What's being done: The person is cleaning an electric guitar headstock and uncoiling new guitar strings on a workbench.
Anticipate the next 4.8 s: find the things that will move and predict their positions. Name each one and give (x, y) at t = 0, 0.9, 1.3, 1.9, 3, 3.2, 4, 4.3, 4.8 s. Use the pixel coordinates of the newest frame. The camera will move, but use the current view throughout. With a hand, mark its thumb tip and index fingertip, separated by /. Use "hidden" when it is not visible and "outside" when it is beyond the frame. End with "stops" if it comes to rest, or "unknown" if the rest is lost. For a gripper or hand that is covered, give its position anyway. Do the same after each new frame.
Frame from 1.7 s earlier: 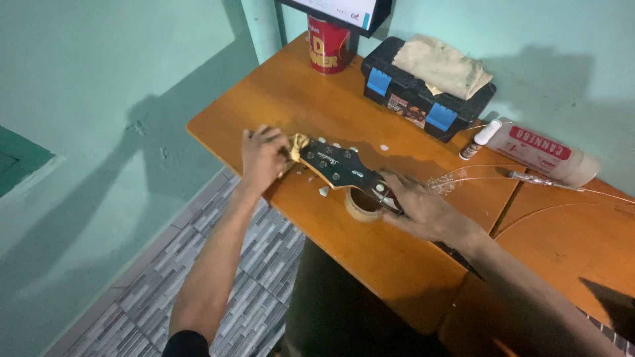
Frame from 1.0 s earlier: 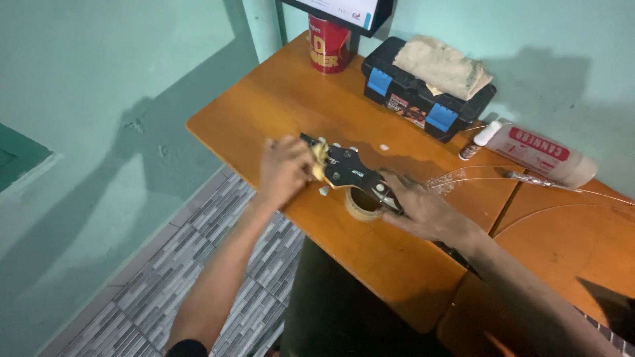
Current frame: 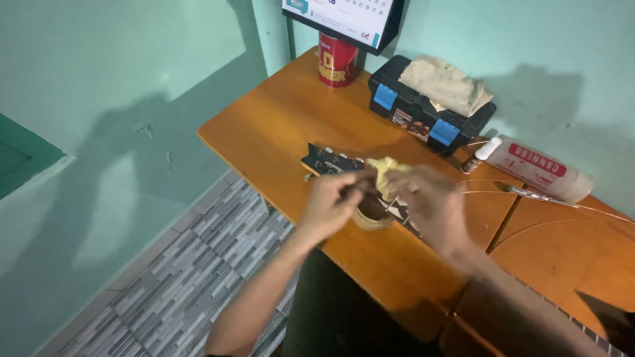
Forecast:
yellow cleaning cloth: (385, 175) (331, 145) (341, 150) (321, 144) (354, 161) (323, 151) (322, 149) (360, 162) (344, 157)
left hand: (365, 194)/(376, 188) (306, 168)/(299, 155) stops
right hand: (388, 190)/(386, 179) (320, 148)/(322, 150) (338, 152)/(349, 158) (311, 144)/(313, 142) (337, 159)/(344, 150) (312, 148)/(317, 142) (312, 142)/(316, 137) (349, 156)/(351, 144) (328, 146)/(334, 141)

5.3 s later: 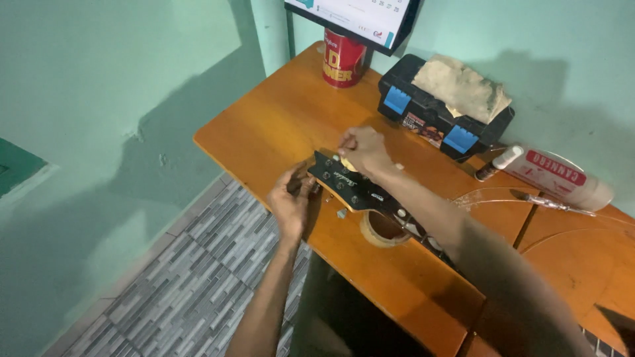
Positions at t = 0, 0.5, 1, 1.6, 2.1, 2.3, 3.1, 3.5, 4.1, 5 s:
yellow cleaning cloth: (348, 163) (394, 191) (563, 286) hidden hidden hidden (584, 312) (511, 185) (479, 82) (474, 83)
black electric guitar: (597, 343) (597, 343) (597, 343) outside outside (589, 353) outside stops
roll of tan tape: (384, 228) (384, 228) (384, 228) (397, 235) (373, 218) (366, 215) (365, 200) stops
left hand: (315, 179)/(305, 162) (311, 179)/(303, 164) (395, 243)/(389, 186) (388, 260)/(416, 213) (361, 234)/(400, 195) (353, 231)/(392, 191) (496, 310)/(535, 238) (506, 197)/(514, 188) (489, 88)/(487, 65) (501, 233)/(519, 226)
right hand: (338, 153)/(341, 146) (384, 182)/(386, 181) (551, 324)/(545, 315) outside/(607, 348) outside/(567, 329) (540, 351)/(553, 313) (606, 337)/(632, 291) (617, 317)/(611, 296) outside outside

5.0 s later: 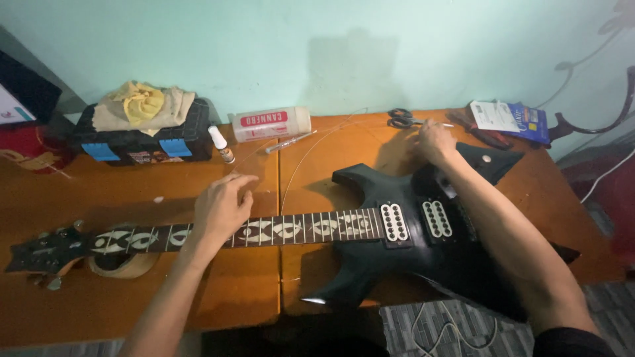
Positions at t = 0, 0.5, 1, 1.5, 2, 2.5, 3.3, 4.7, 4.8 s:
thick metal guitar string: (342, 126) (337, 129) (326, 125) (341, 122) (346, 132) (343, 132) (337, 132) (242, 153) (247, 153)
left hand: (249, 197)/(258, 182) (256, 198)/(262, 190) (285, 178)/(279, 169) (296, 164)/(287, 166) (288, 170)/(288, 171) (295, 173)/(289, 169) (282, 183)/(279, 182) (212, 105)/(217, 111) (223, 106)/(229, 110)
right hand: (421, 146)/(429, 130) (413, 144)/(427, 142) (395, 148)/(397, 144) (404, 147)/(408, 143) (424, 149)/(432, 150) (402, 161)/(415, 153) (407, 160)/(415, 154) (300, 157)/(305, 130) (306, 144)/(310, 94)

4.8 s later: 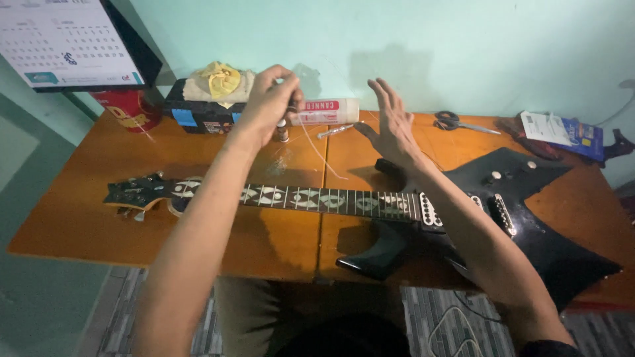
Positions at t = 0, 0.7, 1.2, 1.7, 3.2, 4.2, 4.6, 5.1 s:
thick metal guitar string: (305, 129) (329, 106) (206, 136) (331, 76) (347, 163) (354, 129) (353, 130) (350, 155)
left hand: (298, 81)/(302, 85) (333, 107)/(331, 110) (199, 76)/(198, 65) (300, 64)/(314, 69) (349, 128)/(356, 144) (325, 115)/(340, 135) (325, 119)/(337, 136) (346, 139)/(358, 153)
right hand: (358, 126)/(369, 81) (351, 92)/(348, 102) (421, 68)/(416, 61) (378, 109)/(376, 121) (345, 147)/(336, 149) (348, 135)/(344, 134) (356, 135)/(354, 126) (358, 144)/(366, 164)

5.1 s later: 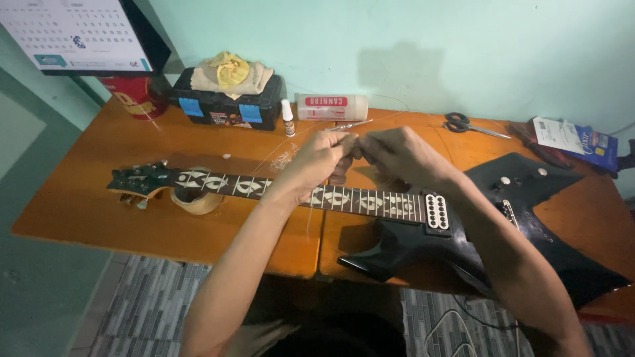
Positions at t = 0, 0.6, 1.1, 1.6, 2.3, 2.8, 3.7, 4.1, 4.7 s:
thick metal guitar string: (355, 154) (357, 137) (361, 143) (359, 134) (349, 143) (361, 159) (333, 147) (343, 151) (361, 157)
left hand: (353, 138)/(364, 153) (348, 125)/(354, 147) (355, 129)/(359, 151) (329, 121)/(344, 142) (329, 138)/(346, 152) (344, 135)/(349, 160) (300, 133)/(317, 145) (307, 141)/(326, 149) (331, 147)/(347, 156)
right hand: (364, 143)/(372, 164) (371, 153)/(360, 129) (372, 151)/(359, 156) (356, 144)/(353, 132) (362, 155)/(357, 124) (362, 169)/(359, 161) (392, 158)/(393, 171) (378, 167)/(375, 153) (375, 162)/(384, 159)

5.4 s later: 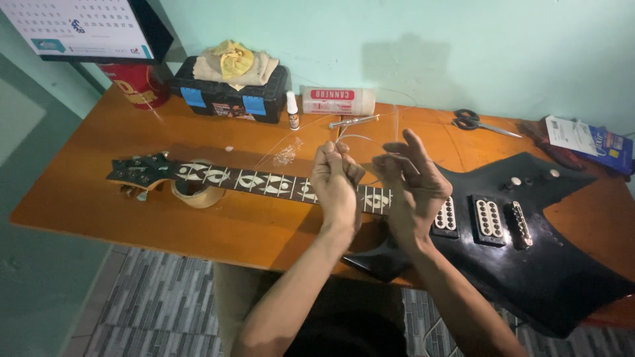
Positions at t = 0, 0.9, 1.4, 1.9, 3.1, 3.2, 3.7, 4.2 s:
thick metal guitar string: (362, 157) (370, 160) (371, 154) (362, 153) (340, 164) stops
thin metal guitar string: (394, 90) (394, 90) (394, 90) (394, 90) (394, 90) (394, 90) (403, 99) (411, 90)
left hand: (329, 147)/(347, 151) (341, 150)/(355, 150) (350, 151)/(365, 157) (353, 127)/(360, 130) (344, 146)/(348, 144) (345, 145)/(350, 144) (345, 142)/(350, 142) (354, 126)/(360, 120)
right hand: (384, 160)/(401, 133) (387, 177)/(394, 158) (397, 154)/(381, 151) (389, 138)/(390, 129) (456, 125)/(469, 120) (445, 122)/(450, 114) (447, 114)/(450, 117) (440, 84)/(437, 83)

